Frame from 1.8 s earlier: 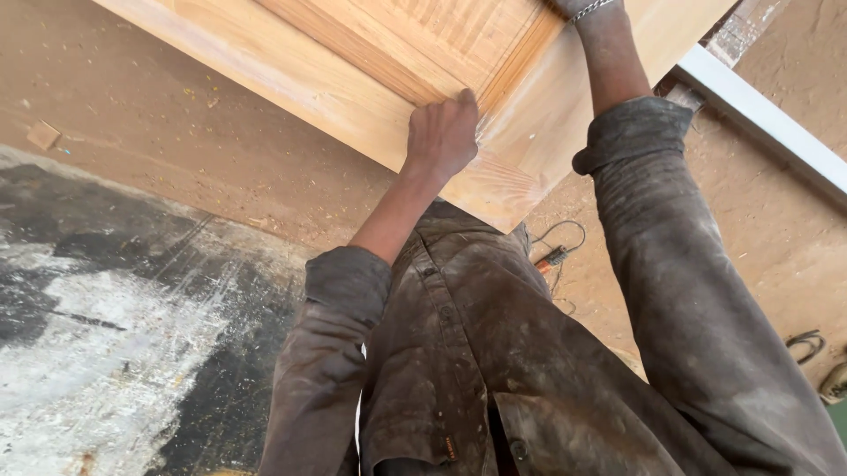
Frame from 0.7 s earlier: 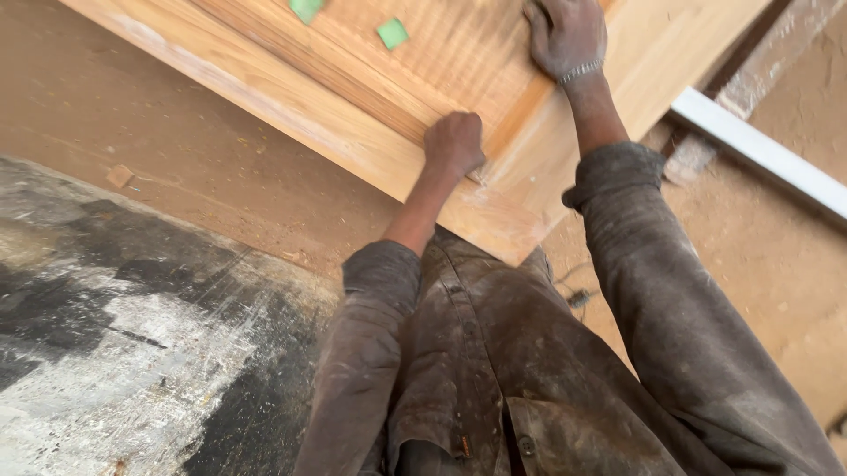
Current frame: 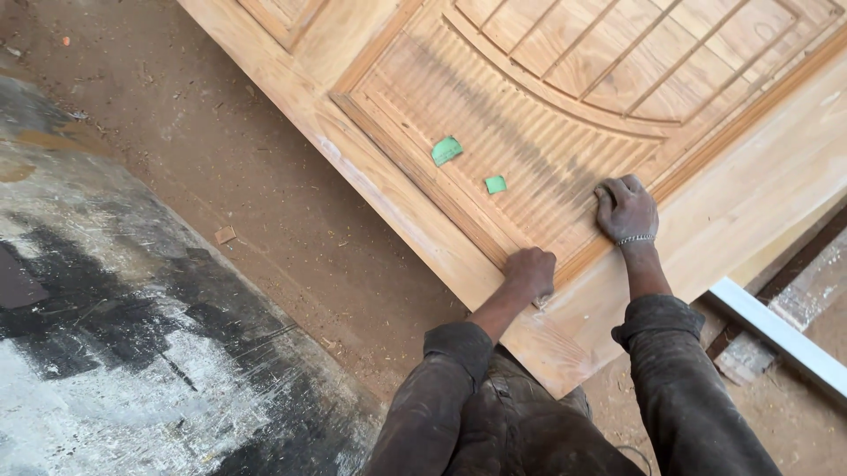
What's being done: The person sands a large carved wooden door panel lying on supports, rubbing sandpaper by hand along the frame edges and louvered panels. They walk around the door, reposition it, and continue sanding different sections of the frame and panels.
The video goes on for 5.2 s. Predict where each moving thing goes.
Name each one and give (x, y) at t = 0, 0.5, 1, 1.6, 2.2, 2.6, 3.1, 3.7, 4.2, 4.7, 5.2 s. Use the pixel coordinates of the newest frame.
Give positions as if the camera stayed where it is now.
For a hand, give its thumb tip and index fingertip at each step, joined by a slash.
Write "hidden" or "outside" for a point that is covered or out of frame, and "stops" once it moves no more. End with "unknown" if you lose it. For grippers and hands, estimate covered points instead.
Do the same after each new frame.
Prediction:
left hand: (543, 282)/(544, 272) (546, 292)/(548, 277) (543, 297)/(542, 270) (538, 296)/(532, 281) (536, 291)/(533, 291) (538, 289)/(540, 282) (537, 305)/(532, 301) (528, 293)/(529, 289) (531, 293)/(527, 293) (522, 297)/(526, 289) (519, 315)/(524, 293)
right hand: (601, 188)/(602, 184) (597, 187)/(600, 184) (596, 188)/(599, 184) (591, 190)/(595, 186) (596, 191)/(600, 188) (595, 191)/(597, 188) (593, 192)/(596, 188) (587, 193)/(591, 188) (585, 193)/(590, 187) (592, 202)/(586, 190) (586, 273)/(590, 271)

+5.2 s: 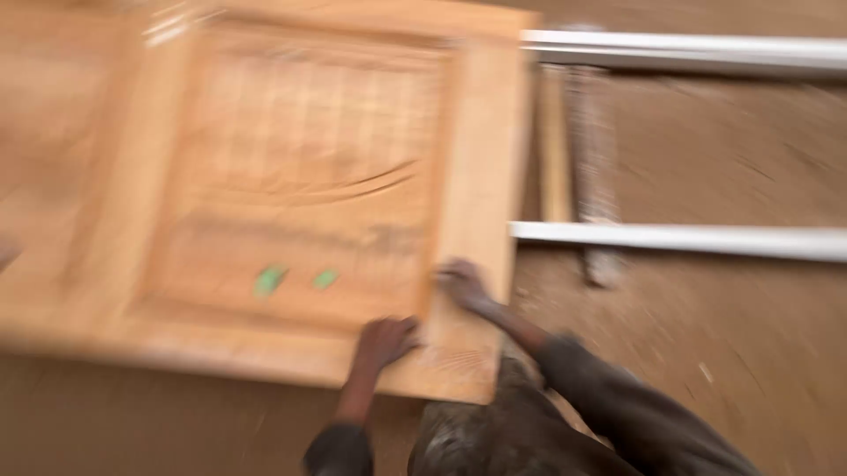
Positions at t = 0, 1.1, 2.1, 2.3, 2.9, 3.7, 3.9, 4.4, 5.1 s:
small folded sandpaper scrap: hidden (433, 284) (424, 315) (424, 320) (426, 326) (428, 323) (426, 325) (424, 323) (409, 315)
left hand: (422, 346)/(413, 327) (419, 364)/(424, 357) (418, 384)/(416, 388) (418, 384)/(416, 382) (419, 384)/(411, 384) (424, 385)/(426, 384) stops
right hand: (435, 277)/(438, 274) (440, 281)/(422, 280) (426, 311)/(421, 314) (425, 316)/(420, 321) (424, 321)/(422, 324) (425, 322)/(429, 318) (425, 324)/(431, 318) (423, 320)/(426, 320) (406, 314)/(414, 309)

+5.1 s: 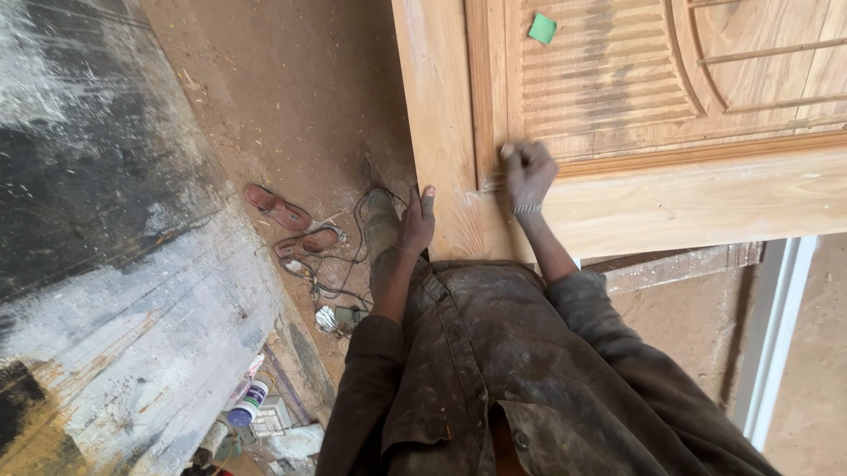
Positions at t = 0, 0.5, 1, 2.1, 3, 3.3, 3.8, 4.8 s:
small folded sandpaper scrap: (506, 151) (499, 172) (499, 152) (500, 168) (505, 178) (493, 179) (496, 183) hidden
right hand: (507, 148)/(513, 155) (502, 171)/(502, 171) (502, 150)/(504, 148) (503, 169)/(500, 164) (512, 180)/(511, 176) (510, 179)/(501, 175) (506, 185)/(499, 181) (496, 166)/(495, 163)

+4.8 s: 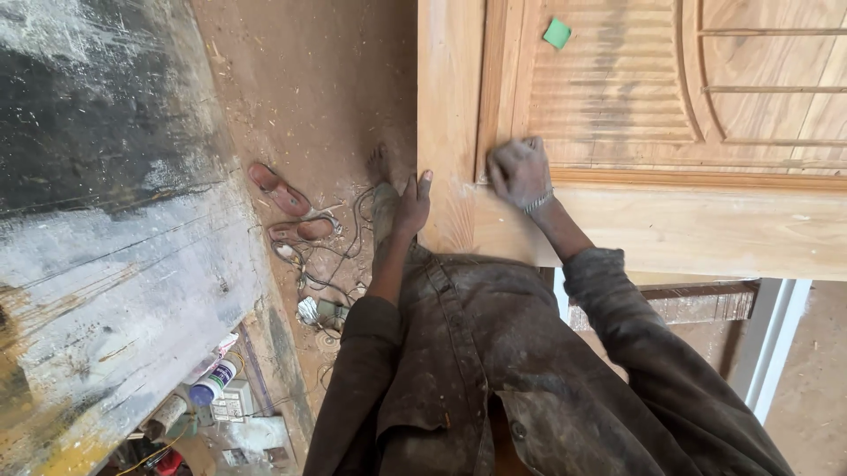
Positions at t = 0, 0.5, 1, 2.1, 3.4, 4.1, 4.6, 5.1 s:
left hand: (430, 170)/(424, 169) (429, 174)/(423, 174) (428, 174)/(423, 173) (470, 189)/(464, 155) (458, 169)/(452, 158) (453, 167)/(458, 160) (456, 168)/(456, 162) (445, 163)/(448, 168)
right hand: (492, 161)/(491, 157) (494, 166)/(492, 161) (495, 186)/(488, 172) (598, 217)/(597, 215) (472, 266)/(475, 264) (533, 299)/(527, 304) (520, 288)/(515, 288) (517, 280)/(502, 280)

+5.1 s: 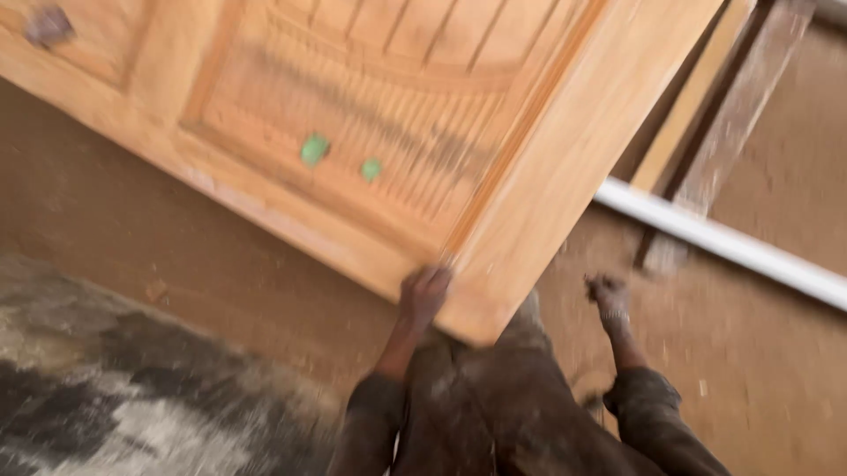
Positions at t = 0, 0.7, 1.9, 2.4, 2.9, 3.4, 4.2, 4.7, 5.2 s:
larger green sandpaper piece: (315, 148) (315, 148) (266, 128) (139, 13) stops
small green and maroon sandpaper square: (371, 169) (371, 169) hidden (276, 50) (255, 63) stops
large folded maroon sandpaper with green backing: (48, 26) (48, 26) (48, 26) (43, 35) (144, 119) (344, 204) (311, 219) (385, 271) (292, 320)
small folded sandpaper scrap: hidden (453, 286) hidden (243, 11) hidden hidden hidden hidden (236, 1)
left hand: (441, 275)/(446, 275) (354, 231)/(361, 208) (286, 135)/(283, 126) (113, 39)/outside (156, 113)/(146, 93) (193, 145)/(201, 134) (166, 51)/(140, 29) (165, 48)/(143, 23) (332, 244)/(355, 233)
right hand: (587, 262)/(581, 274) (478, 282)/(482, 276) (377, 176)/(382, 169) (326, 107)/(340, 84) (272, 179)/(280, 167) (363, 223)/(353, 201) (302, 235)/(305, 204) (380, 285)/(386, 269) (287, 322)/(299, 314)

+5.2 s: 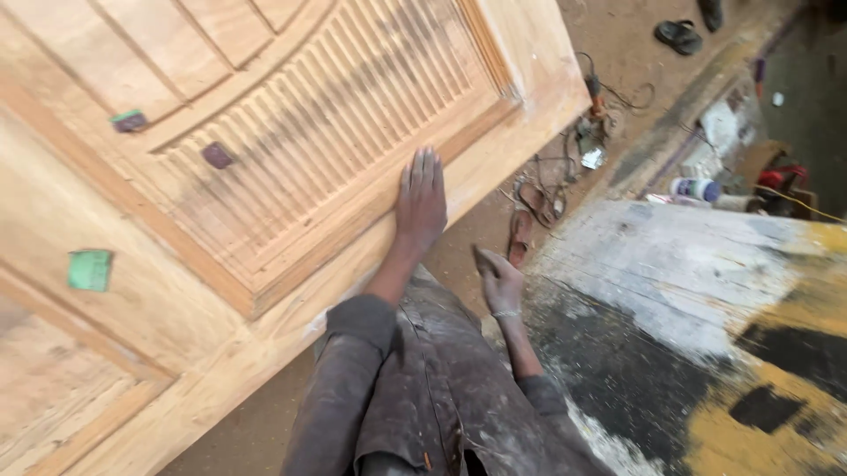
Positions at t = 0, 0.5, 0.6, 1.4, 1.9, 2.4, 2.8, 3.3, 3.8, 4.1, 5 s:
large folded maroon sandpaper with green backing: (482, 258) (482, 222) (482, 220) (422, 173) (397, 181) (372, 209) (424, 175) (429, 174) (394, 200) (396, 194) (430, 165)
left hand: (431, 185)/(432, 154) (402, 232)/(383, 189) (399, 227)/(385, 182) (319, 283)/(299, 247) (131, 356)/(79, 369) (136, 326)/(89, 347) (137, 333)/(86, 352) (144, 327)/(92, 347) (149, 324)/(100, 341) (148, 333)/(104, 349) (145, 333)/(104, 349)
right hand: (484, 262)/(481, 247) (479, 238)/(485, 223) (477, 234)/(485, 221) (417, 173)/(410, 156) (403, 203)/(384, 177) (381, 232)/(366, 207) (424, 199)/(409, 173) (447, 183)/(426, 168) (407, 206)/(393, 199) (419, 202)/(400, 199) (440, 168)/(431, 164)

